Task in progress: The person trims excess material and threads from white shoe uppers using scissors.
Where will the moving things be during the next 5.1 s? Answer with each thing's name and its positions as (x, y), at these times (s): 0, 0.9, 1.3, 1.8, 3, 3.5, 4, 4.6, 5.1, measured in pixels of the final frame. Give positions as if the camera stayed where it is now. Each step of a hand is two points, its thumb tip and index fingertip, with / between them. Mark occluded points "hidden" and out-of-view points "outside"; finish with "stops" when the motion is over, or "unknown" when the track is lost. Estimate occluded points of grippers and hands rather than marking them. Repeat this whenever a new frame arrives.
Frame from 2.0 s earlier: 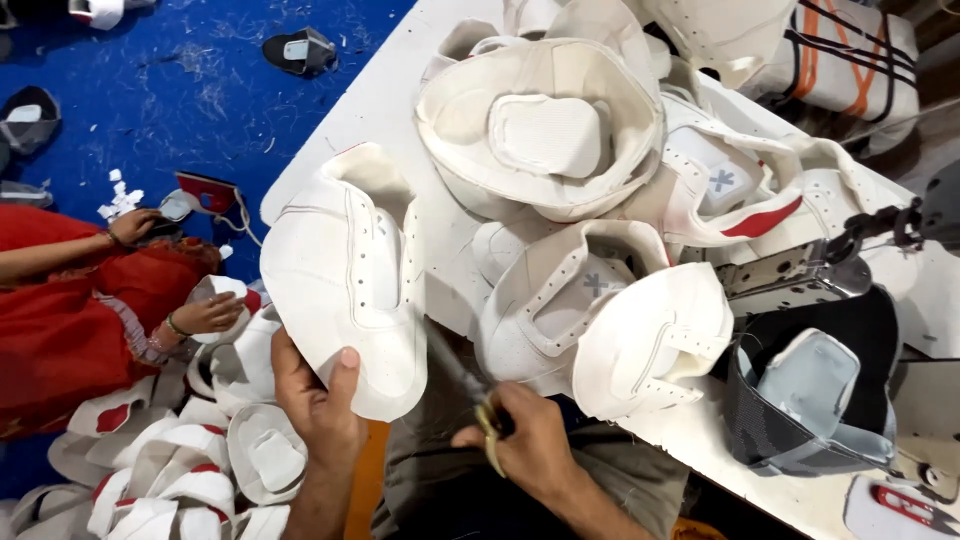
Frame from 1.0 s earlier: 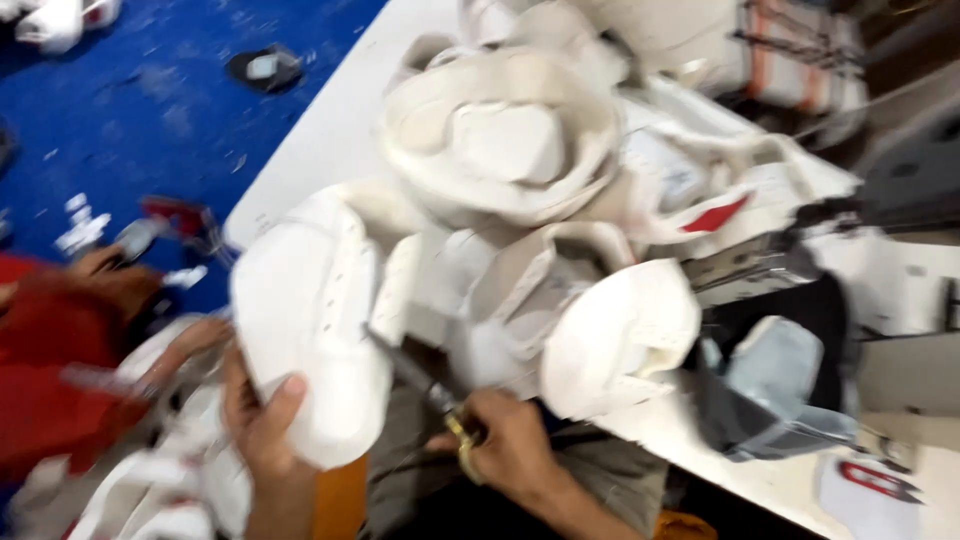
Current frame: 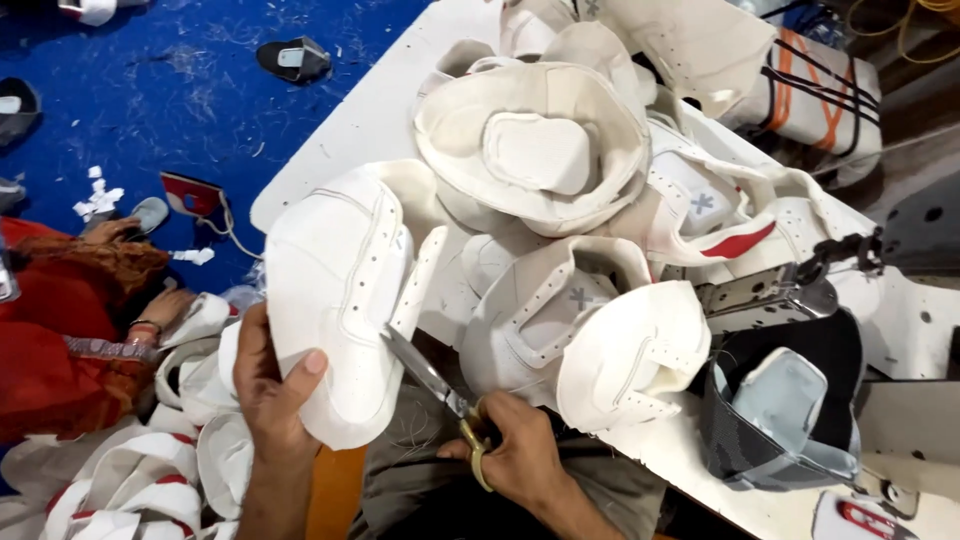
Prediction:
brass-handled scissors: (454, 402) (437, 400) (475, 405) (445, 405) (472, 409) (490, 388) (451, 390) (433, 371) (421, 364)
white shoe upper with red heel: (348, 300) (334, 284) (344, 299) (340, 302) (343, 305) (401, 264) (390, 269) (398, 268) (396, 264)
left hand: (316, 354)/(297, 298) (288, 368)/(271, 309) (290, 351)/(276, 296) (297, 363)/(280, 302) (289, 362)/(282, 303) (424, 345)/(424, 317) (379, 317)/(370, 290) (367, 295)/(364, 297) (365, 295)/(359, 293)
right hand: (439, 453)/(485, 427) (445, 432)/(479, 421) (438, 459)/(494, 415) (429, 448)/(479, 431) (442, 440)/(494, 421) (468, 434)/(482, 435) (500, 421)/(458, 453) (467, 386)/(455, 433) (466, 362)/(440, 426)

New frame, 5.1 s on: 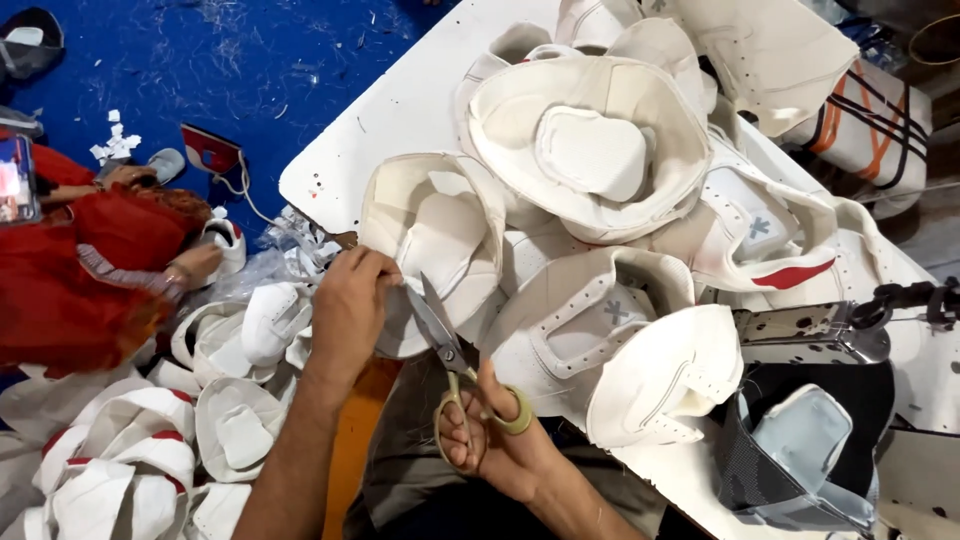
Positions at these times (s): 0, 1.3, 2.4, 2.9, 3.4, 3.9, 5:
brass-handled scissors: (450, 355) (481, 376) (473, 381) (490, 383) (507, 386) (519, 371) (493, 368)
white shoe upper with red heel: (430, 247) (427, 259) (440, 255) (397, 245) (383, 242) (410, 241) (383, 297)
left hand: (396, 277)/(390, 274) (401, 295)/(407, 282) (426, 205)/(394, 146) (343, 205)/(344, 216) (341, 311)/(325, 319) (344, 325)/(338, 312) (321, 369)/(331, 303)
right hand: (497, 359)/(465, 421) (518, 399)/(487, 436) (505, 411)/(477, 447) unknown

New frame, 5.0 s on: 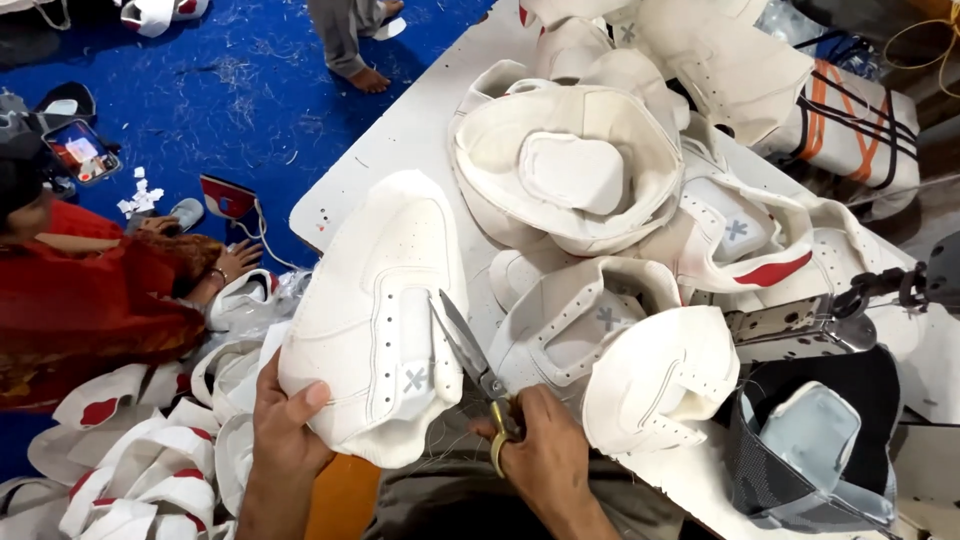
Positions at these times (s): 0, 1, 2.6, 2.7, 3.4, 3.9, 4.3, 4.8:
brass-handled scissors: (489, 384) (486, 379) (571, 488) (540, 463) (501, 396) (456, 393) (452, 382) (429, 369)
white shoe upper with red heel: (378, 318) (379, 319) hidden hidden (304, 397) stops
white shoe upper with red heel: (660, 380) (660, 380) (527, 217) (414, 183) (413, 262) stops
left hand: (321, 389)/(330, 327) (317, 382)/(331, 322) (466, 277)/(457, 250) (402, 281)/(396, 264) (389, 352)/(357, 325) (383, 301)/(375, 306) (347, 288)/(342, 278) (374, 289)/(363, 289)
right hand: (474, 426)/(519, 414) (472, 423)/(521, 413) (551, 515)/(557, 514) (530, 499)/(551, 503) (501, 437)/(498, 462) (482, 413)/(469, 455) (484, 409)/(470, 446) (460, 382)/(443, 425)

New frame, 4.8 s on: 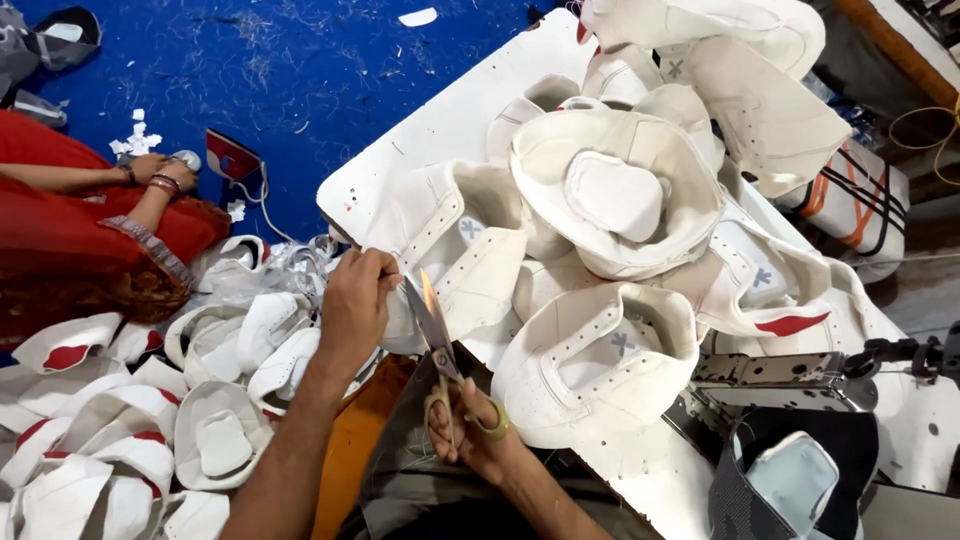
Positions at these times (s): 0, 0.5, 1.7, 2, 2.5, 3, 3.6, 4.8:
brass-handled scissors: (442, 361) (452, 342) (496, 396) (511, 399) (508, 397) (477, 384) (465, 373) (481, 400)
white shoe upper with red heel: (446, 252) (442, 255) (467, 271) (462, 276) (466, 273) (463, 270) (459, 274) (448, 281)
left hand: (398, 273)/(388, 272) (347, 321)/(353, 316) (442, 354)/(441, 325) (459, 316)/(444, 266) (474, 313)/(466, 304) (451, 297)/(442, 293) (428, 282)/(417, 279) (330, 290)/(306, 275)
right hand: (473, 379)/(447, 420) (501, 364)/(443, 399) (484, 429)/(481, 456) (542, 437)/(495, 460) (523, 432)/(496, 461) (498, 410)/(486, 453) (505, 390)/(475, 437) (527, 426)/(479, 466)

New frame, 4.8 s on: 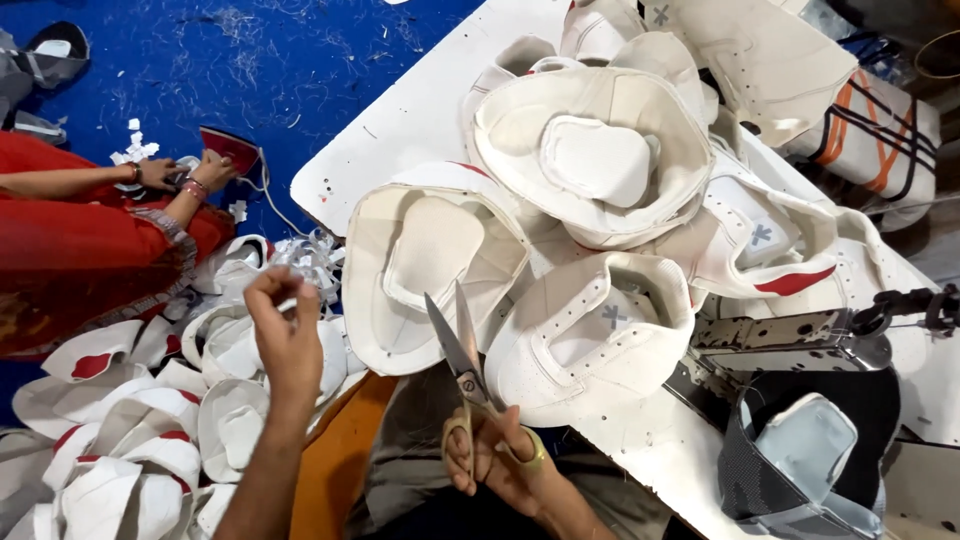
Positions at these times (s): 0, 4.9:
left hand: (310, 286)/(285, 272) (450, 275)/(435, 240)

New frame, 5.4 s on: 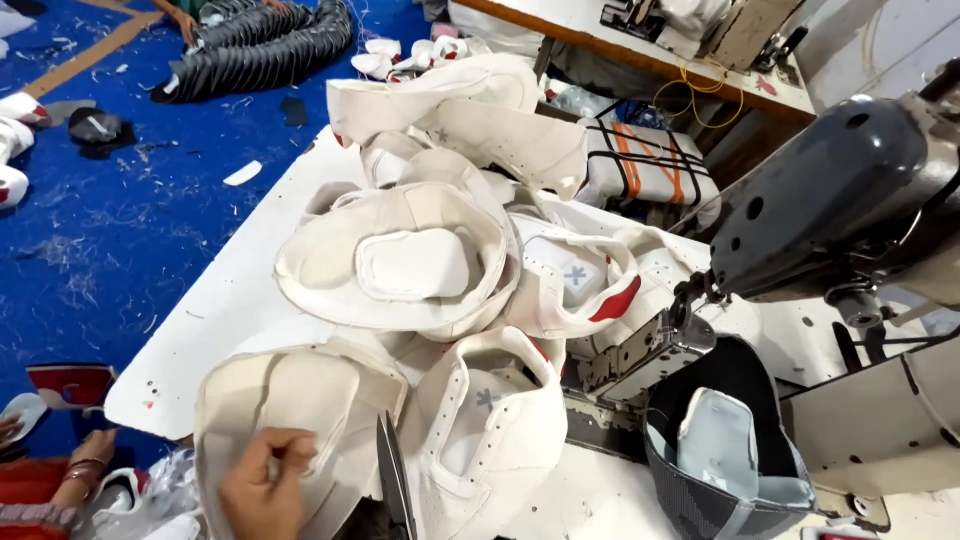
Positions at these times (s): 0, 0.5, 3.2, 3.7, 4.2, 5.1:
white shoe upper with red heel: (297, 435) (309, 442) (304, 427) (262, 417) (305, 433) (301, 447)
left hand: (311, 440)/(308, 437) (262, 539)/(275, 498) (282, 478)/(299, 456) (231, 512)/(232, 475) outside/(253, 507) outside/(257, 508)

